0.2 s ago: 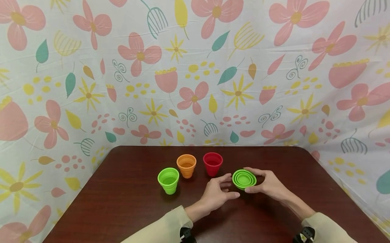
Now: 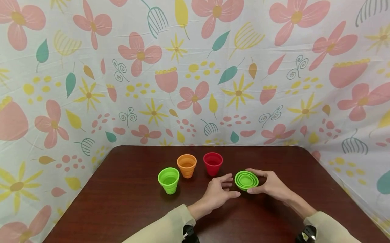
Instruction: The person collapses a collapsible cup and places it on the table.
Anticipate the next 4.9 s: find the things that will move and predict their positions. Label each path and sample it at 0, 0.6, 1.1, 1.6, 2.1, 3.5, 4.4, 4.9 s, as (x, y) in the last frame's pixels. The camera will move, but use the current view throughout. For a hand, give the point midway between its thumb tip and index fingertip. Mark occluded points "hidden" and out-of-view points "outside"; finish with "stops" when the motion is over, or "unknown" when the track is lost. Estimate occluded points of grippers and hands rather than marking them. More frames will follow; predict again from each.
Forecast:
left hand: (243, 183) (243, 183) (245, 183) (246, 183) (246, 184) (228, 189) (218, 181) (205, 180)
right hand: (252, 179) (254, 180) (255, 180) (255, 182) (256, 182) (235, 193) (232, 189) (219, 189)

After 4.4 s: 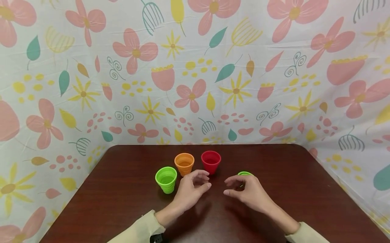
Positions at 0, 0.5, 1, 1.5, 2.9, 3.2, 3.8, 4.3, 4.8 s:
green collapsible cup: (166, 180) (166, 180) (166, 180) (166, 180) (167, 180) (166, 181) (168, 182) (178, 183) (190, 184)
left hand: (216, 180) (203, 179) (182, 175) (168, 173) (169, 177) (169, 178) (171, 179) (181, 180) (193, 182)
right hand: (230, 188) (217, 188) (204, 185) (192, 183) (181, 178) (180, 178) (181, 179) (190, 180) (203, 181)

